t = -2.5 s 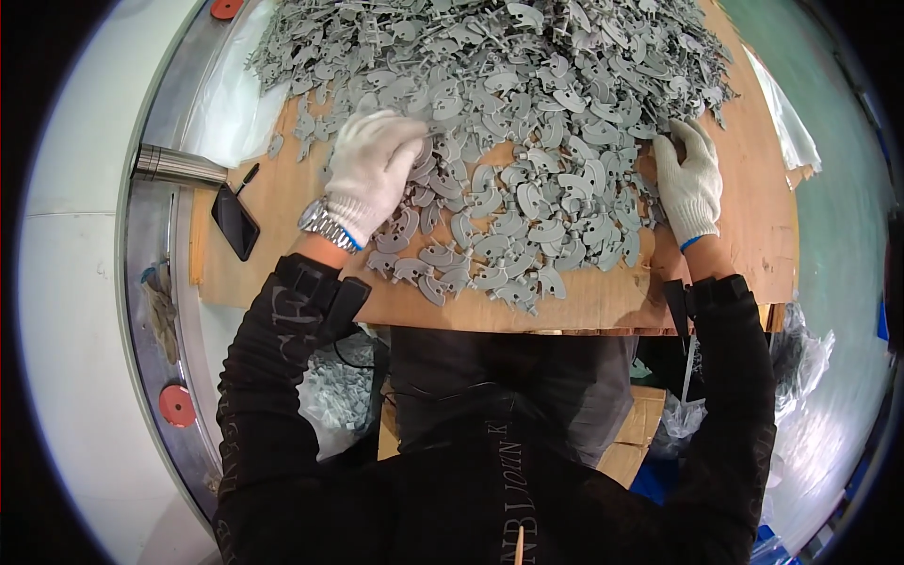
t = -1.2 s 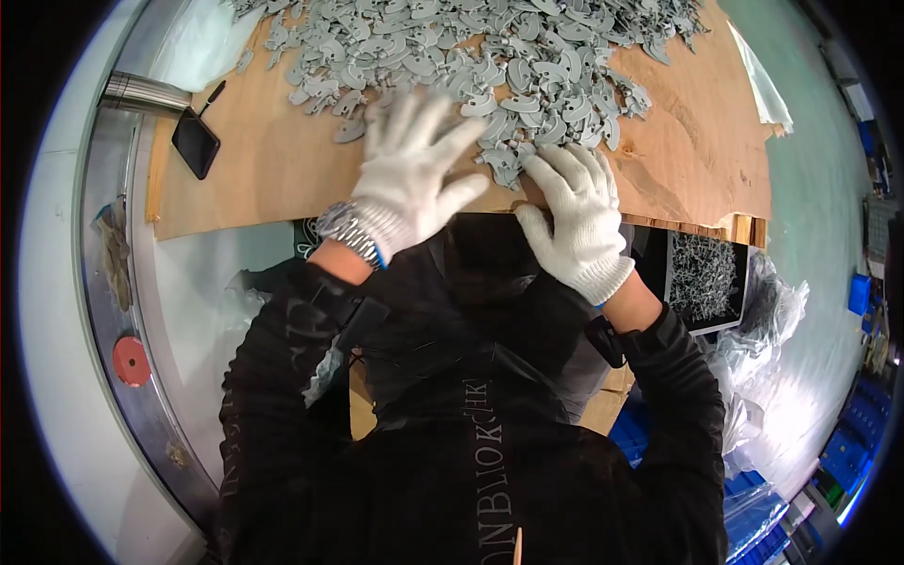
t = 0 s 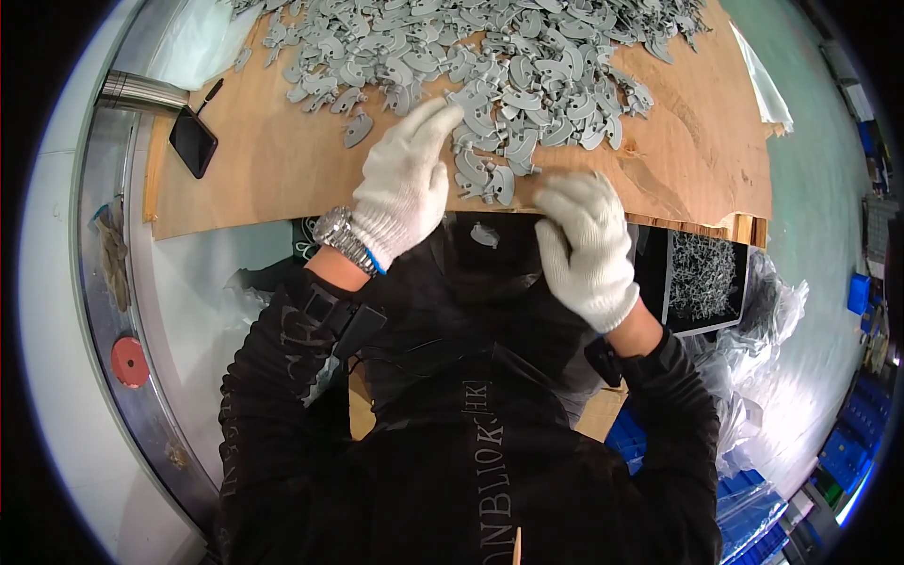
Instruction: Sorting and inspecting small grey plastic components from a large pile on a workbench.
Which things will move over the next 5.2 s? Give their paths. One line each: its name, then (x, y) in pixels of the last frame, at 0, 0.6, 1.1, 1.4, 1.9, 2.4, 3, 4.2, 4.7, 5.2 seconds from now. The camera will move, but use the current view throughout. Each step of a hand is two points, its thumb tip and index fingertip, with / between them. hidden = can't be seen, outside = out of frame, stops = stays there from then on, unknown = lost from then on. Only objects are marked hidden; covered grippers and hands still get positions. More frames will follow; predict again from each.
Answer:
bunch of grey plastic parts: (487, 178) (505, 218) hidden hidden hidden hidden hidden hidden hidden hidden
bunch of grey plastic parts: hidden (560, 114) (570, 120) (572, 145) (533, 172) (528, 177) (507, 206) hidden hidden hidden
left hand: (443, 161)/(460, 116) (478, 206)/(507, 184) (532, 147)/(525, 95) (550, 168)/(562, 120) (482, 157)/(489, 110) (460, 165)/(491, 125) (445, 136)/(451, 89) (490, 122)/(489, 84) (472, 107)/(479, 77) (479, 126)/(490, 91)
right hand: (546, 228)/(537, 188) (581, 232)/(561, 197) (612, 146)/(620, 101) (581, 188)/(589, 140) (553, 260)/(546, 221) (589, 184)/(568, 133) (574, 232)/(550, 192) (548, 124)/(563, 91) (541, 124)/(555, 92) (559, 138)/(568, 108)

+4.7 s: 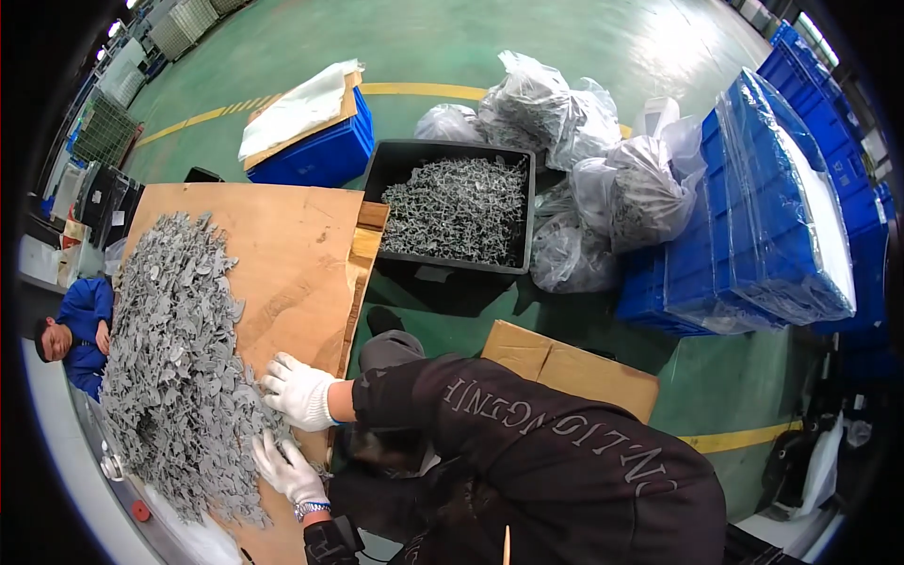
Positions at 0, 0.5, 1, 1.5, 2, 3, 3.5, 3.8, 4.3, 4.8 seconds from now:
bunch of grey plastic parts: hidden hidden hidden hidden hidden (281, 425) (301, 416) (298, 434) (303, 443) (305, 456)
left hand: (282, 443)/(264, 432) (293, 445)/(271, 433) (292, 449)/(269, 437) (293, 438)/(269, 428) (295, 434)/(271, 426) (285, 454)/(268, 447) (304, 423)/(284, 408) (294, 458)/(274, 449) (309, 461)/(283, 451) (312, 480)/(279, 470)
right hand: (287, 418)/(270, 399) (293, 415)/(275, 401) (297, 422)/(279, 411) (304, 417)/(282, 407) (308, 414)/(287, 405) (315, 388)/(277, 373) (335, 402)/(314, 408) (326, 407)/(300, 408) (320, 431)/(287, 419) (360, 451)/(332, 452)

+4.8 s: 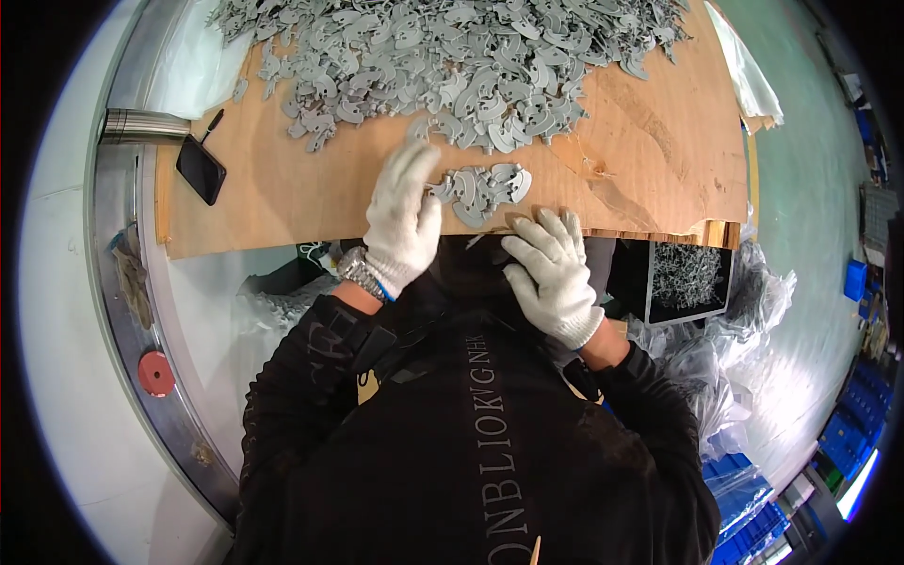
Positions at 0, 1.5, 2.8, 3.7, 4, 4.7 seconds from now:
bunch of grey plastic parts: (483, 191) (505, 196) (504, 221) hidden hidden hidden
bunch of grey plastic parts: hidden hidden hidden (492, 117) (501, 151) (488, 187)
left hand: (438, 200)/(443, 154) (461, 188)/(469, 153) (471, 241)/(490, 226) (464, 145)/(459, 99) (485, 146)/(478, 105) (453, 189)/(452, 155)
right hand: (520, 265)/(513, 234) (530, 215)/(546, 174) (535, 255)/(511, 208) (518, 147)/(534, 105) (523, 195)/(528, 152) (524, 272)/(519, 247)

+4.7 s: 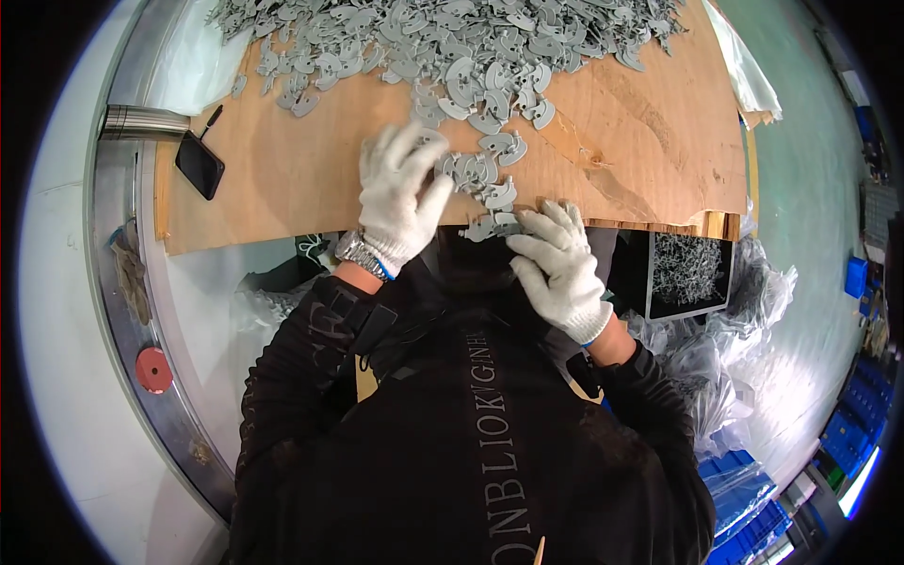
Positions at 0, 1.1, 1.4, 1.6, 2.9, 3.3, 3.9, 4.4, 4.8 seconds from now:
bunch of grey plastic parts: (483, 177) (482, 182) (483, 224) (492, 244) hidden hidden hidden hidden hidden
bunch of grey plastic parts: hidden hidden hidden (479, 95) (500, 155) (483, 154) (493, 176) (490, 164) (495, 169)
left hand: (448, 180)/(447, 145) (452, 172)/(468, 139) (456, 211)/(470, 179) (475, 218)/(484, 188) (464, 137)/(471, 109) (439, 160)/(450, 130) (457, 219)/(476, 181) (455, 70)/(434, 36) (475, 151)/(477, 118)
right hand: (521, 263)/(515, 237) (493, 208)/(502, 150) (501, 256)/(501, 206) (519, 264)/(516, 226) (568, 186)/(565, 145) (538, 182)/(521, 135) (537, 253)/(511, 221) (521, 107)/(532, 67) (526, 179)/(534, 135)

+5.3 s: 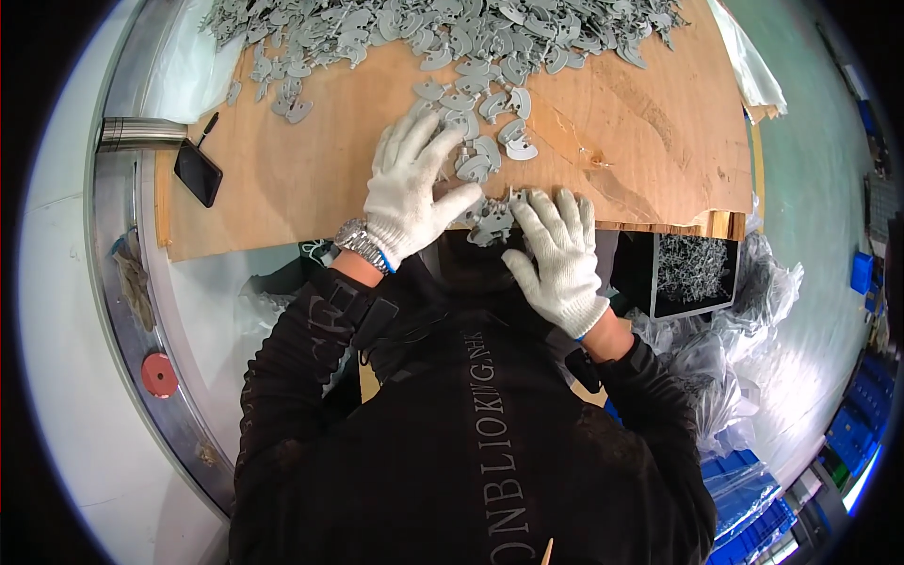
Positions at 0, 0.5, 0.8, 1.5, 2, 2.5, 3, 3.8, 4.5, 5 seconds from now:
bunch of grey plastic parts: (487, 184) (481, 162) (478, 163) (491, 202) (498, 235) hidden hidden hidden hidden hidden
grey plastic sprue: hidden hidden hidden hidden hidden hidden (539, 83) (608, 127) (733, 267) hidden
curved grey plastic part: hidden hidden hidden hidden hidden hidden hidden (591, 110) (612, 153) (612, 153)
bunch of grey plastic parts: hidden hidden hidden hidden hidden hidden (449, 38) (507, 153) (490, 146) (486, 155)
left hand: (453, 172)/(455, 130) (429, 194)/(443, 159) (431, 151)/(436, 106) (462, 204)/(483, 174) (474, 240)/(490, 231) (383, 158)/(390, 137) (482, 34)/(468, 4) (523, 84)/(538, 61) (463, 83)/(471, 57) (459, 185)/(448, 137)
right hand: (518, 251)/(523, 203) (539, 185)/(528, 137) (533, 171)/(513, 116) (530, 216)/(510, 172) (531, 267)/(510, 229) (589, 178)/(572, 149) (559, 87)/(545, 62) (629, 131)/(616, 126) (751, 256)/(747, 247) (651, 189)/(673, 160)

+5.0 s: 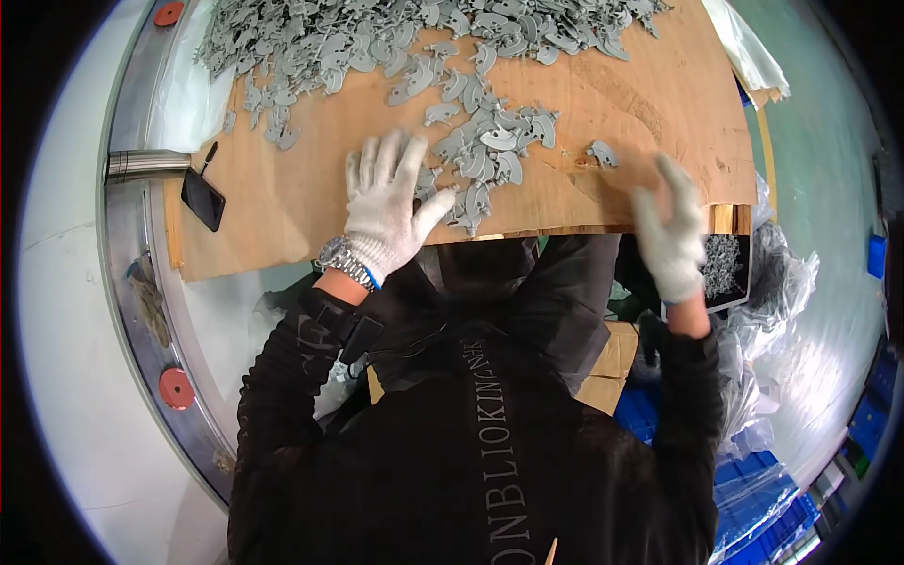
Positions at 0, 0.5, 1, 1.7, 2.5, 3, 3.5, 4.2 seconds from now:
bunch of grey plastic parts: (473, 167) (475, 199) (461, 216) stops
bunch of grey plastic parts: hidden hidden hidden (494, 93) (510, 122) (459, 120) (458, 115) (462, 122)
grey plastic sprue: hidden hidden hidden hidden hidden (518, 59) (505, 91) (657, 256)
left hand: (448, 198)/(433, 151) (458, 211)/(448, 163) (417, 206)/(411, 161) (451, 87)/(440, 53) (492, 92)/(500, 56) (400, 109)/(389, 82) (478, 98)/(476, 71) (415, 38)/(404, 31)
right hand: (646, 189)/(668, 157) (497, 216)/(505, 169) (532, 271)/(523, 241) (539, 69)/(563, 29) (554, 121)/(549, 79) (537, 71)/(533, 53) (520, 99)/(530, 94) (657, 265)/(656, 244)

